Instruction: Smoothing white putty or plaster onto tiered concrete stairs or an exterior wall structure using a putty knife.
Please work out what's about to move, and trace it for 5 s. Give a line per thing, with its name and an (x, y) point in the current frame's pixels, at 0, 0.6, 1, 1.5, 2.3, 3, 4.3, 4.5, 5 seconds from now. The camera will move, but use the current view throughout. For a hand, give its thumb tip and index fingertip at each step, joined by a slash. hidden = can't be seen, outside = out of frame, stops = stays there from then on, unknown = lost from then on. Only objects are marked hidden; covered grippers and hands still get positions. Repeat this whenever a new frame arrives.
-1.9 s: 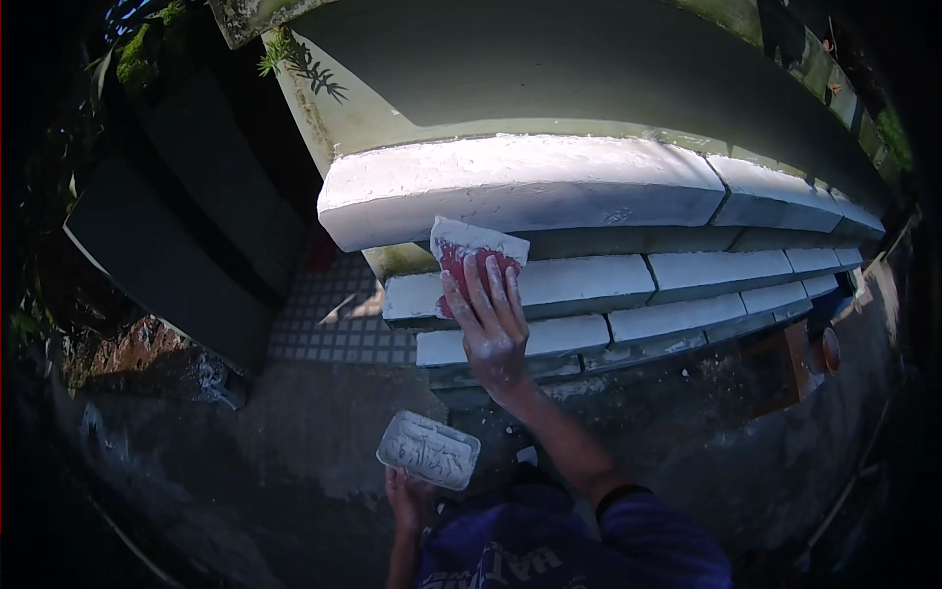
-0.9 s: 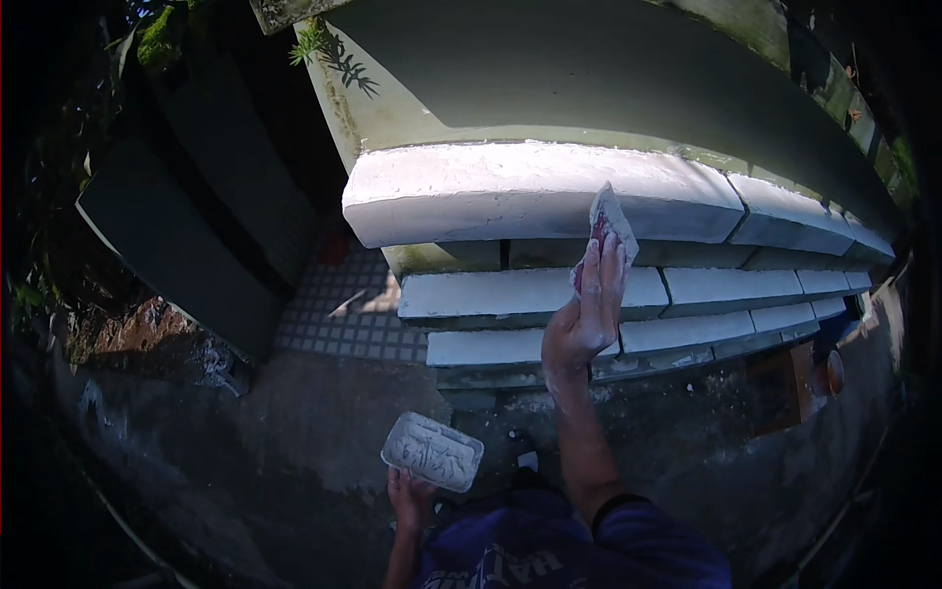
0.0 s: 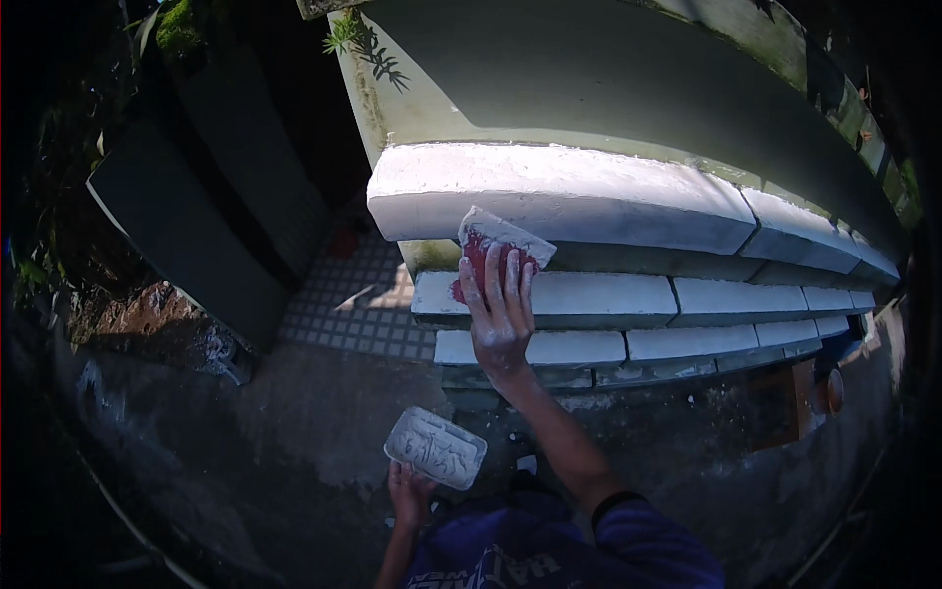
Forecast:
red plastic putty scraper: (500, 253) (494, 277) (549, 261) (573, 250) (540, 270) (494, 312) (554, 247) (480, 282) (404, 441)
plastic tub of white putty: (436, 448) (435, 447) (435, 447) (428, 448) (427, 447) (426, 444) (402, 442) (399, 423) (404, 435)
left hand: (405, 466)/(403, 452) (406, 464)/(405, 451) (406, 465)/(405, 453) (399, 467)/(398, 455) (396, 465)/(397, 454) (397, 463)/(395, 451) (374, 463)/(373, 449) (368, 445)/(365, 427) (378, 457)/(366, 432)
right hand: (496, 294)/(475, 261) (471, 319)/(463, 294) (523, 294)/(514, 269) (550, 277)/(549, 247) (537, 308)/(533, 280) (488, 341)/(476, 315) (529, 300)/(506, 272) (499, 317)/(467, 292) (430, 427)/(407, 398)

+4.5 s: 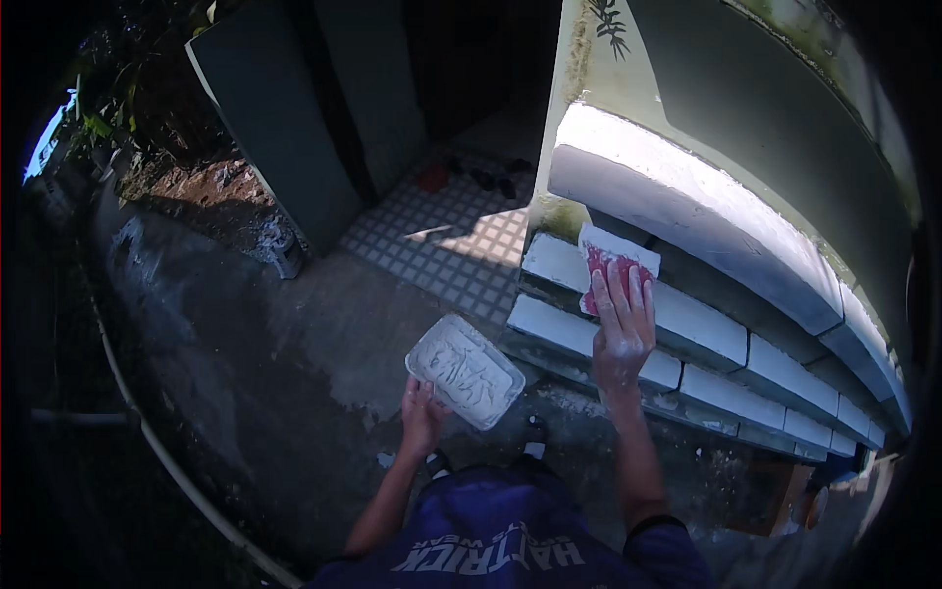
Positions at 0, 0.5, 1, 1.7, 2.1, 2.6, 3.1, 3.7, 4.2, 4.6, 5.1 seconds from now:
red plastic putty scraper: (615, 267) (478, 393) (487, 405) (557, 391) (560, 388) (569, 396) (675, 301) (679, 284) (686, 267) (688, 277) (702, 259)
plastic tub of white putty: (464, 371) (469, 385) (483, 405) (549, 399) (541, 406) (485, 429) (434, 399) (438, 415) (442, 409) (441, 414) (447, 422)
left hand: (425, 384)/(426, 364) (434, 399)/(428, 370) (447, 404)/(449, 378) (524, 399)/(516, 374) (521, 404)/(514, 382) (458, 433)/(458, 416) (397, 403)/(399, 388) (401, 425)/(397, 411) (406, 420)/(403, 406) (404, 426)/(404, 411) (407, 432)/(411, 416)
right hand: (617, 306)/(602, 271) (509, 389)/(500, 352) (514, 408)/(502, 370) (573, 384)/(572, 356) (573, 371)/(568, 352) (588, 388)/(582, 373) (659, 333)/(664, 312) (636, 303)/(633, 282) (643, 286)/(645, 267) (643, 303)/(641, 283) (667, 293)/(662, 273)

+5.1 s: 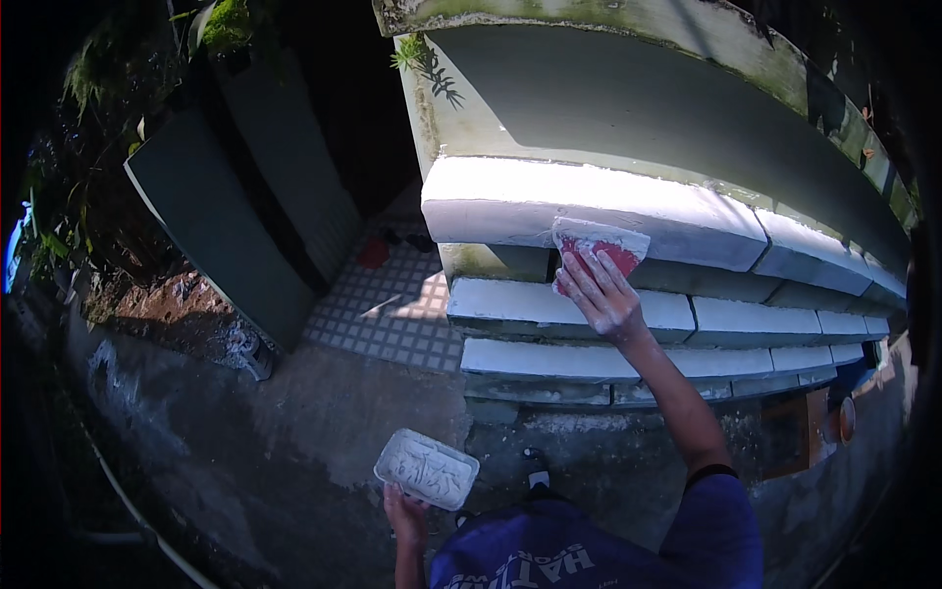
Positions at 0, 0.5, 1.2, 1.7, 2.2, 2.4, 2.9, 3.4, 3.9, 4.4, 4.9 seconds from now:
red plastic putty scraper: (598, 250) (590, 255) (511, 289) (518, 291) (536, 281) (564, 260) (549, 268) (540, 280) (536, 283) (513, 291) (544, 288)
right hand: (576, 293)/(563, 277) (571, 288)/(550, 259) (505, 327)/(477, 303) (511, 323)/(485, 301) (528, 322)/(506, 293) (537, 290)/(527, 261) (527, 302)/(511, 276) (527, 314)/(504, 288) (523, 315)/(504, 296) (509, 319)/(490, 303) (524, 327)/(510, 313)

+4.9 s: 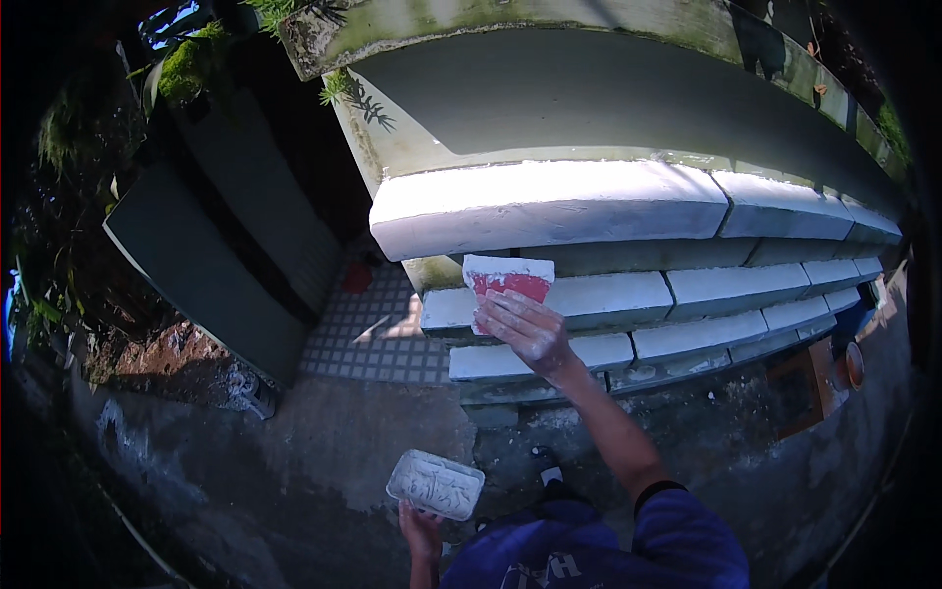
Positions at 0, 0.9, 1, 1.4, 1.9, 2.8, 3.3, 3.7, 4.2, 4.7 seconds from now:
red plastic putty scraper: (506, 287) (510, 304) (536, 258) (496, 315) (479, 316) (491, 299) (517, 290) (573, 249) (554, 302) (608, 262)
plastic tub of white putty: (436, 484) (460, 460) (459, 458) (454, 466) (433, 479) (414, 490) (421, 481) (435, 468) (445, 456) (447, 446)
left hand: (403, 503)/(404, 490) (426, 476)/(432, 463) (427, 474)/(432, 462) (423, 483)/(427, 470) (402, 499)/(405, 486) (386, 513)/(390, 499) (393, 506)/(396, 491) (407, 492)/(408, 479) (416, 479)/(419, 466) (417, 471)/(420, 457)
right hand: (493, 328)/(476, 317) (503, 337)/(484, 325) (517, 299)/(500, 277) (496, 343)/(473, 325) (478, 338)/(459, 326) (487, 322)/(468, 304) (509, 315)/(493, 301) (564, 278)/(549, 269) (580, 310)/(580, 303) (606, 283)/(597, 257)

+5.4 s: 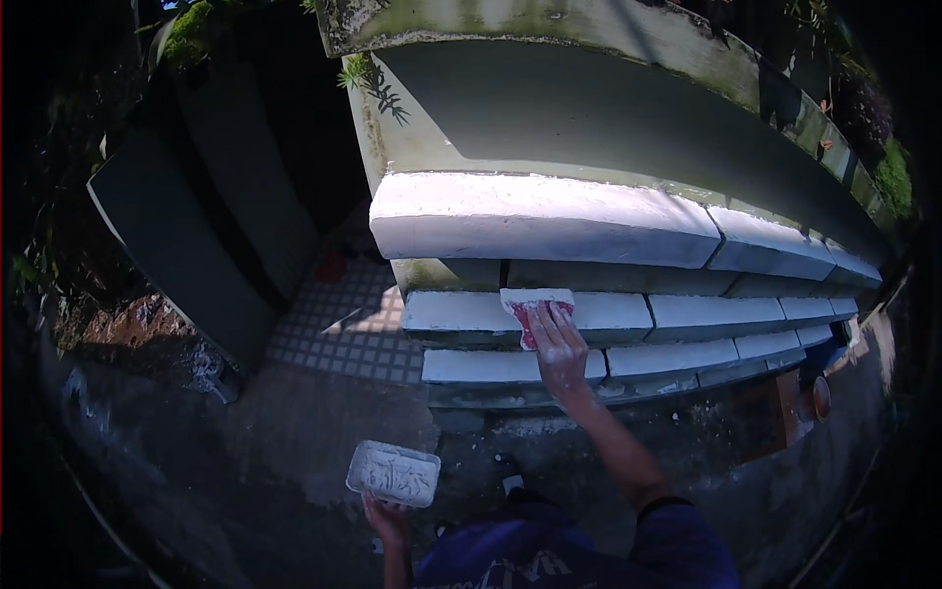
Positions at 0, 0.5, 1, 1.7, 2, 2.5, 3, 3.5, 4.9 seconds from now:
red plastic putty scraper: (537, 314) (494, 297) (483, 269) (489, 322) (534, 246) (567, 247) (490, 393) (509, 431) (487, 414)
plastic tub of white putty: (393, 473) (361, 491) (362, 495) (358, 503) (362, 502) (367, 498) (412, 463) (465, 441) (467, 413)
left hand: (365, 497)/(367, 481) (335, 516)/(338, 499) (335, 519)/(336, 504) (332, 529)/(335, 512) (336, 526)/(338, 510) (338, 522)/(343, 504) (378, 484)/(373, 470) (431, 449)/(419, 425) (445, 428)/(431, 410)
right hand: (539, 331)/(531, 310) (494, 319)/(484, 290) (483, 293)/(472, 264) (490, 344)/(480, 322) (528, 273)/(519, 244) (552, 277)/(547, 249) (515, 405)/(513, 368) (526, 429)/(511, 384) (496, 408)/(484, 374)

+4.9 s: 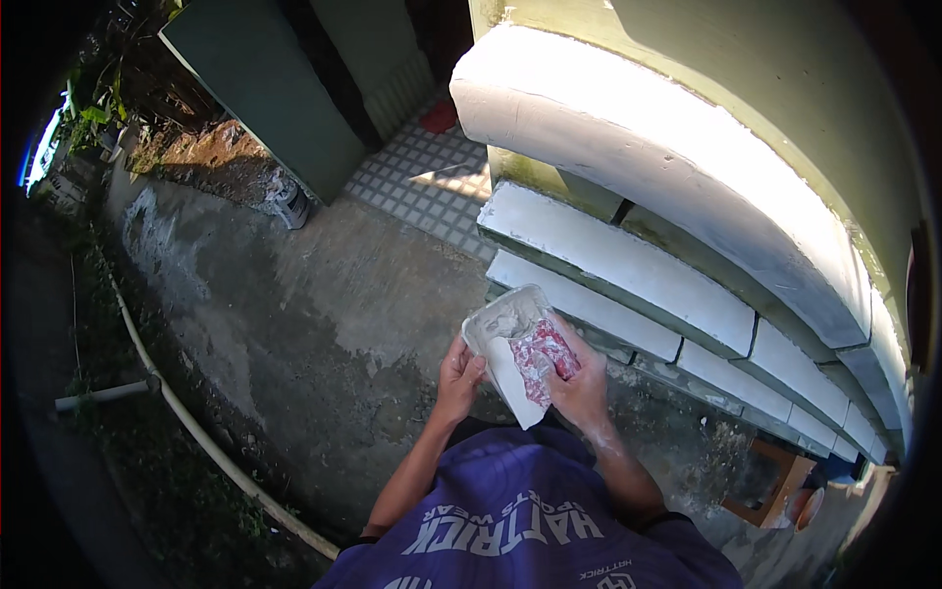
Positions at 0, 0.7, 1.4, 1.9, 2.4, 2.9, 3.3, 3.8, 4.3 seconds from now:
red plastic putty scraper: (531, 367) (506, 397) (594, 359) (655, 226) (668, 206) (659, 189) (753, 348) (789, 307) (802, 322)
plastic tub of white putty: (514, 346) (482, 381) (406, 403) (391, 407) (387, 402) (385, 404) (378, 406) (415, 390) (427, 389)
left hand: (480, 355)/(476, 324) (449, 385)/(455, 362) (365, 402)/(372, 384) (352, 410)/(358, 392) (347, 408)/(355, 392) (346, 411)/(354, 394) (340, 414)/(354, 395) (374, 391)/(386, 372) unknown
right hand: (545, 364)/(550, 318) (520, 390)/(548, 356) (603, 375)/(629, 347) (648, 265)/(696, 233) (643, 242)/(680, 204) (639, 235)/(665, 188) (745, 367)/(792, 359) (753, 317)/(791, 298) (758, 335)/(799, 316)

